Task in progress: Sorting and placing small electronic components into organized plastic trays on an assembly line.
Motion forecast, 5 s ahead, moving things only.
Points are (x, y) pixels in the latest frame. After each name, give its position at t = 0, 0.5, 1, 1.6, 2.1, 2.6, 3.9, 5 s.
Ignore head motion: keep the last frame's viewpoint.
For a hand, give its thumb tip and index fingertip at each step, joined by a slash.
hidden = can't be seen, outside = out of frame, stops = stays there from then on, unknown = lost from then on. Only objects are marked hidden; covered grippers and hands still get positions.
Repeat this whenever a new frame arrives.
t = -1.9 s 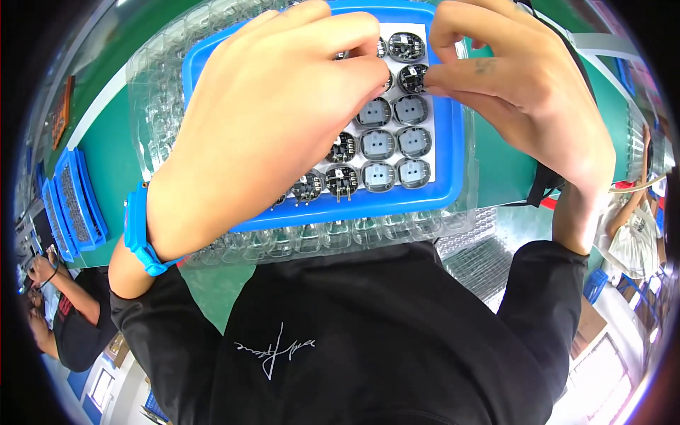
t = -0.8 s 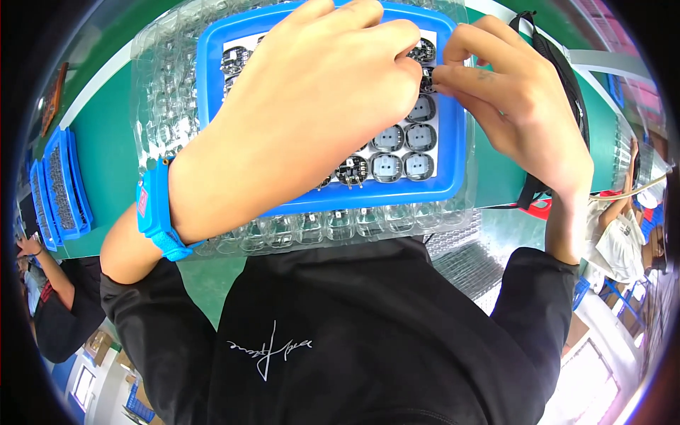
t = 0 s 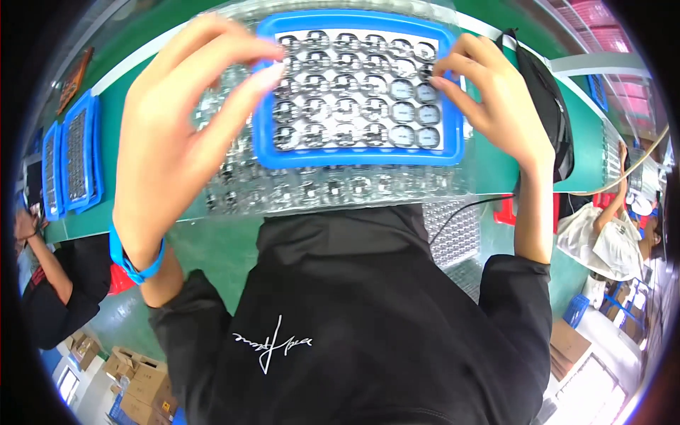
small black circuit board: hidden (215, 179) (229, 141) (411, 90) stops
small black circuit board: hidden hidden hidden hidden hidden hidden (326, 128) (399, 115)
left hand: (271, 74)/(273, 61) (217, 185)/(213, 170) (217, 135)/(210, 131) (390, 90)/(391, 81) (405, 93)/(402, 84) (305, 98)/(295, 89) (311, 125)/(313, 115) (390, 124)/(398, 114)
right hand: (445, 83)/(445, 67) (245, 181)/(247, 169) (451, 102)/(451, 92) (446, 103)/(444, 90) (446, 104)/(443, 91) (386, 158)/(383, 141) (450, 131)/(445, 117) (446, 131)/(448, 118)

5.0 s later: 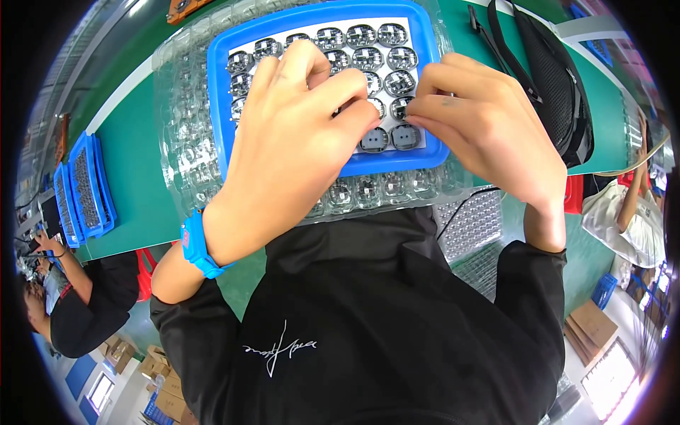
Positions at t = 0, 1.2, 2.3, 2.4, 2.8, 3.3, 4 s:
blue plastic tray of components: (327, 90) (417, 37) (363, 36) (343, 50) (319, 72) (321, 90) (323, 94)
empty clear blister tray: (303, 112) (297, 100) (40, 300) hidden hidden hidden hidden
small black circuit board: (402, 108) (430, 117) stops
small black circuit board: (375, 108) (399, 119) stops
left hand: (358, 125)/(362, 113) (304, 215)/(272, 155) (158, 418)/outside unknown
right hand: (425, 121)/(424, 107) (526, 62)/(516, 75) (449, 30)/(457, 45) (425, 37)/(433, 50) (395, 59)/(406, 67) (397, 80)/(408, 87) (404, 90)/(414, 97)

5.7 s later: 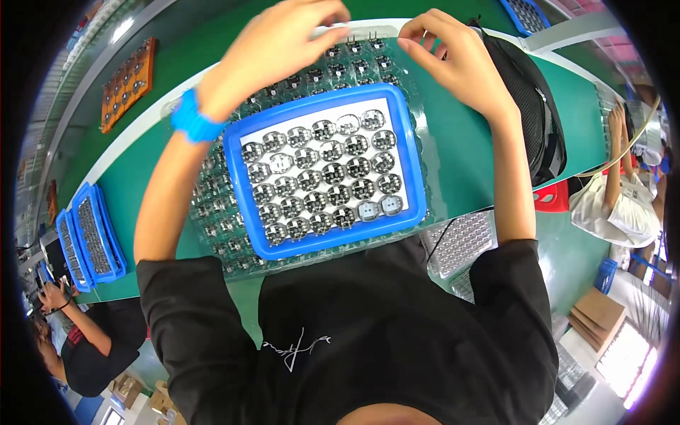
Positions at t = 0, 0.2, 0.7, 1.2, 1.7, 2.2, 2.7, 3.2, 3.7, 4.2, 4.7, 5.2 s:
blue plastic tray of components: (322, 172) (322, 172) (320, 168) (328, 162) (351, 135) (332, 184) (323, 180) stops
clear blister tray of circuit boards: (303, 154) (303, 154) (301, 167) (236, 190) (220, 204) (277, 172) (268, 161) (271, 178) stops
small black circuit board: hidden hidden hidden hidden hidden hidden hidden (340, 40) (394, 206) (396, 201) (393, 200) (390, 197)
small black circuit board: hidden hidden hidden hidden hidden hidden hidden hidden (357, 218) (373, 212) (373, 207) (378, 202)
left hand: (343, 29)/(342, 20) (174, 124)/(170, 125) (208, 232)/(198, 218) (149, 167)/(146, 159) (205, 96)/(209, 85) (357, 75)/(365, 72) (287, 55)/(283, 47) (312, 43)/(306, 43) (337, 233)/(343, 220) (360, 229)/(365, 219) (360, 224)/(365, 216) (362, 222)/(368, 211)
right hand: (405, 44)/(410, 37) (417, 87)/(428, 89) (410, 122)/(416, 119) (442, 105)/(444, 95) (484, 119)/(485, 111) (418, 140)/(421, 133) (402, 105)/(415, 100) (357, 43)/(357, 38) (412, 226)/(408, 208) (410, 213)/(407, 203) (406, 215)/(405, 203) (404, 211)/(403, 198)

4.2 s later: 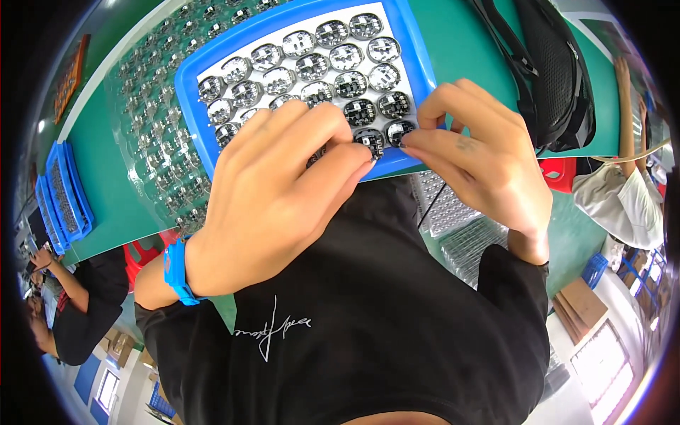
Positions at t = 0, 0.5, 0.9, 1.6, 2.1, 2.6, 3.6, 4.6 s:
small black circuit board: (401, 134) (396, 133) (393, 129) (396, 132) (396, 132) (396, 132) (398, 132) (329, 197)
gray oval plastic housing: (401, 133) (401, 133) (401, 133) (401, 133) (401, 133) (401, 133) (397, 132) (319, 194)
left hand: (348, 166)/(355, 153) (349, 161)/(357, 150) (352, 158)/(361, 144) (186, 127)/(182, 126) (157, 136)/(159, 135) (170, 141)/(175, 136) (168, 143)/(175, 134) (310, 198)/(326, 176)
right hand: (417, 154)/(416, 138) (412, 155)/(413, 138) (410, 149)/(411, 132) (395, 62)/(392, 53) (416, 100)/(402, 78) (422, 88)/(417, 74) (416, 154)/(404, 137) (321, 245)/(307, 156)

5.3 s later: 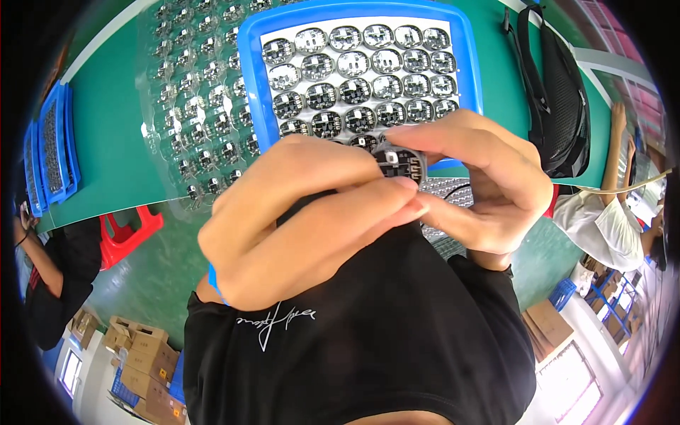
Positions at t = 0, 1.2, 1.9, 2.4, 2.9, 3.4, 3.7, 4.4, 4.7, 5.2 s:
clear blister tray of circuit boards: (255, 87) (255, 87) (255, 87) (255, 87) (255, 87) (255, 87) (255, 87) (289, 65) (294, 67) (293, 78)
blue plastic tray of gray housings: hidden hidden hidden hidden outside outside outside outside outside (456, 17)
small black circuit board: (399, 168) (425, 232) (443, 138) (439, 134) (428, 136) hidden hidden hidden hidden hidden
gray oval plastic housing: (401, 167) (420, 222) (443, 138) (439, 134) (428, 136) hidden hidden hidden hidden hidden
left hand: (394, 200)/(399, 174) (406, 239)/(419, 202) (230, 151)/(261, 140) (197, 100)/(205, 94) (243, 99)/(236, 85) unknown
right hand: (398, 205)/(402, 131) (424, 253)/(437, 208) (450, 161)/(448, 125) (451, 162)/(454, 135) (451, 98)/(453, 70) outside outside outside outside (540, 25)/(535, 21)

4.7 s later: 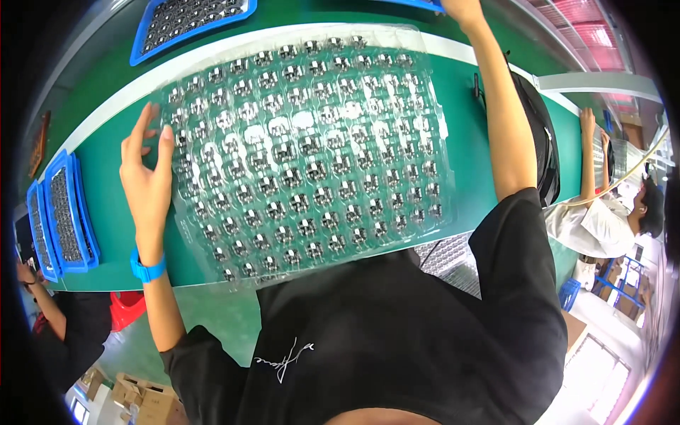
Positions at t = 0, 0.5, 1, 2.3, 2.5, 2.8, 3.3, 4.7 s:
clear blister tray of circuit boards: (303, 154) (303, 164) (292, 143) stops
blue plastic tray of gray housings: (409, 2) (439, 87) (375, 171) (372, 178) stops
left hand: (163, 129)/(147, 106) (162, 99)/(149, 75) (158, 96)/(149, 73) (294, 139)/(296, 125) (296, 142)/(298, 130) (295, 143)/(299, 130) (301, 147)/(306, 136) (300, 178)/(304, 167)
right hand: outside (512, 82)/(506, 75) (465, 169)/(465, 159) (361, 135)/(359, 123) (356, 137)/(354, 124) (351, 135)/(349, 120) (351, 138)/(346, 121) (363, 173)/(357, 159)

